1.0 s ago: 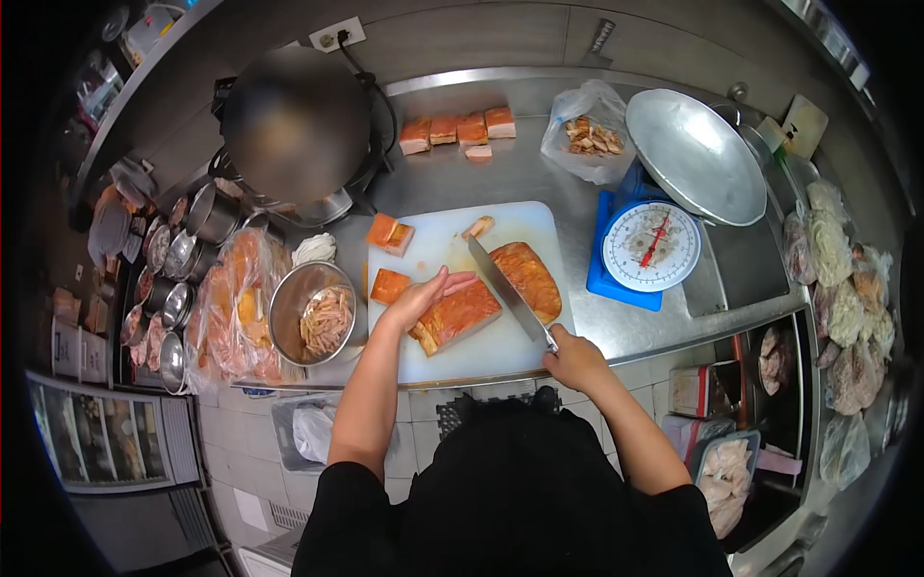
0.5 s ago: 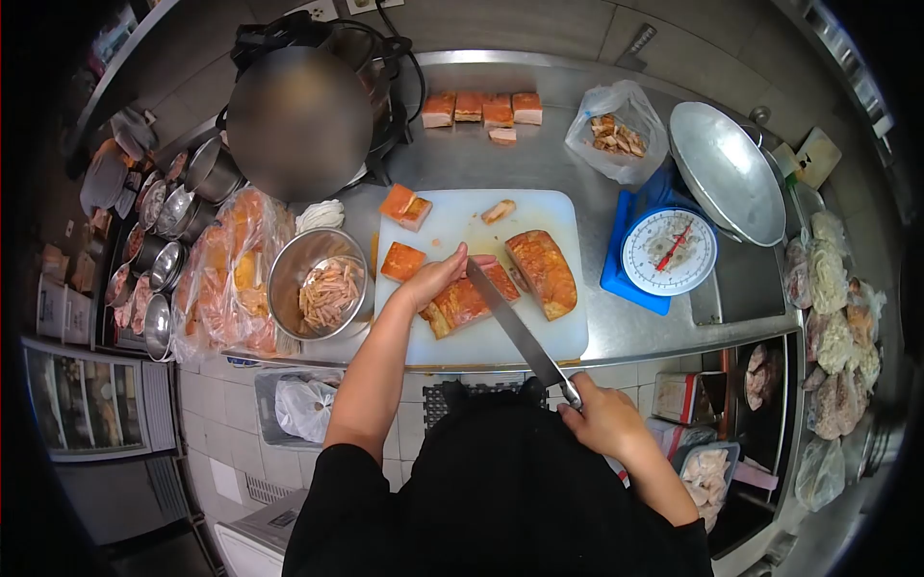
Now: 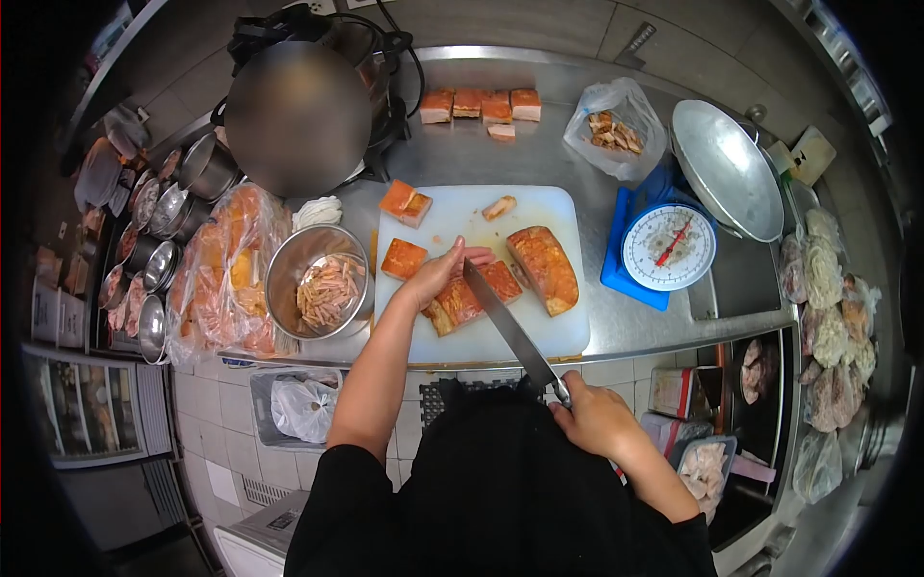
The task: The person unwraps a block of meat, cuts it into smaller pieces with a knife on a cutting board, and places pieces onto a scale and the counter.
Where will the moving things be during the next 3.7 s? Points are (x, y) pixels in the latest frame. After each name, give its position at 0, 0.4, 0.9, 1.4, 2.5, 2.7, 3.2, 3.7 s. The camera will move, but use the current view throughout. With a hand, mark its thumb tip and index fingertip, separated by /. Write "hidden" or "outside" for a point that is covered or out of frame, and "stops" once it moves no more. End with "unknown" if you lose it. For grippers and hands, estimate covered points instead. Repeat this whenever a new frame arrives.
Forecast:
large kitchen knife: (517, 335) (514, 334) (505, 334) (496, 318) (472, 291) (470, 285) (553, 266) (602, 305)
block of roast pork belly: (471, 297) (482, 289) (480, 288) (483, 285) (493, 280) (493, 280) (495, 276) (509, 228)
cut piece of roast pork belly: hidden hidden hidden hidden (450, 296) (450, 292) (457, 310) (465, 330)
left hand: (463, 234)/(487, 250) (464, 293)/(462, 280) (464, 293)/(459, 281) (462, 294)/(455, 285) (466, 292)/(460, 287) (463, 287)/(457, 281) (479, 291)/(473, 268) (505, 205)/(522, 203)
right hand: (555, 403)/(568, 380) (547, 403)/(565, 384) (540, 408)/(558, 393) (527, 390)/(549, 372) (507, 358)/(520, 345) (498, 342)/(510, 329) (575, 348)/(582, 326) (606, 371)/(613, 360)

